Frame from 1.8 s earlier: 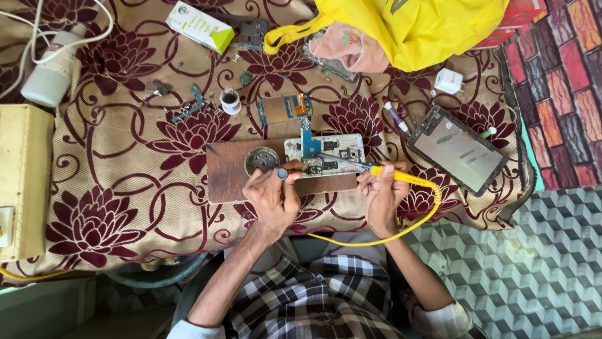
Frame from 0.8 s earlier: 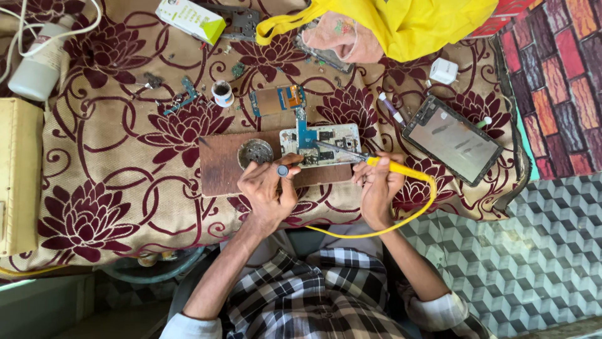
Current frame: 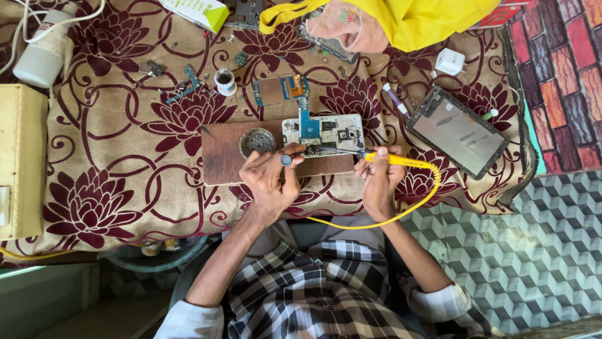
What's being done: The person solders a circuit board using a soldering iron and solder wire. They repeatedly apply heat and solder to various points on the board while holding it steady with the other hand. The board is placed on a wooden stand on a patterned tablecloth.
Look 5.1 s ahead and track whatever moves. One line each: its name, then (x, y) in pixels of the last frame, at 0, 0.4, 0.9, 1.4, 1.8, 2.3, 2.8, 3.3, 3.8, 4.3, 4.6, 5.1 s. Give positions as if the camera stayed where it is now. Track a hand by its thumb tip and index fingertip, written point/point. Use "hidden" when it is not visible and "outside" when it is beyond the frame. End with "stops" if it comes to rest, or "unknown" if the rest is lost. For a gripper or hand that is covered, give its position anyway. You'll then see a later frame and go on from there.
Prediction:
yellow soldering iron: (373, 157) (375, 158) (377, 162) (375, 162) (378, 164) (376, 164) (375, 164) (376, 140) (371, 125) (368, 116) (371, 117) (379, 139)
right hand: (384, 150)/(375, 153) (388, 151)/(379, 154) (390, 157)/(385, 158) (384, 156)/(380, 159) (389, 158)/(385, 161) (388, 157)/(383, 160) (385, 158)/(381, 161) (378, 127)/(381, 139) (371, 113)/(375, 128) (367, 103)/(370, 116) (371, 105)/(372, 110) (388, 127)/(389, 134)

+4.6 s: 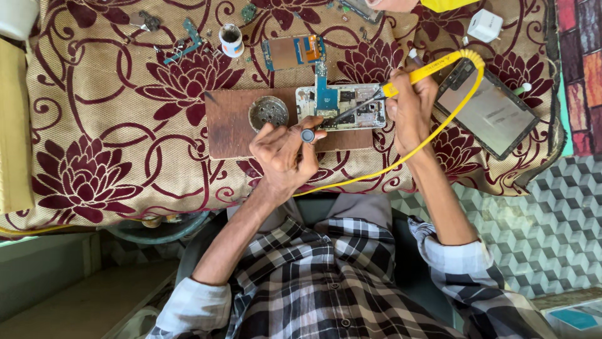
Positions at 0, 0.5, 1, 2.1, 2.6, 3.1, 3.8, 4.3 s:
yellow soldering iron: (393, 88) (398, 114) (402, 126) (398, 131) (399, 134) (399, 131) (398, 131) (406, 125)
right hand: (395, 75)/(396, 80) (410, 100)/(409, 108) (417, 114)/(417, 120) (413, 118)/(410, 125) (411, 122)/(408, 128) (411, 119)/(408, 126) (414, 118)/(409, 128) (423, 114)/(420, 116)

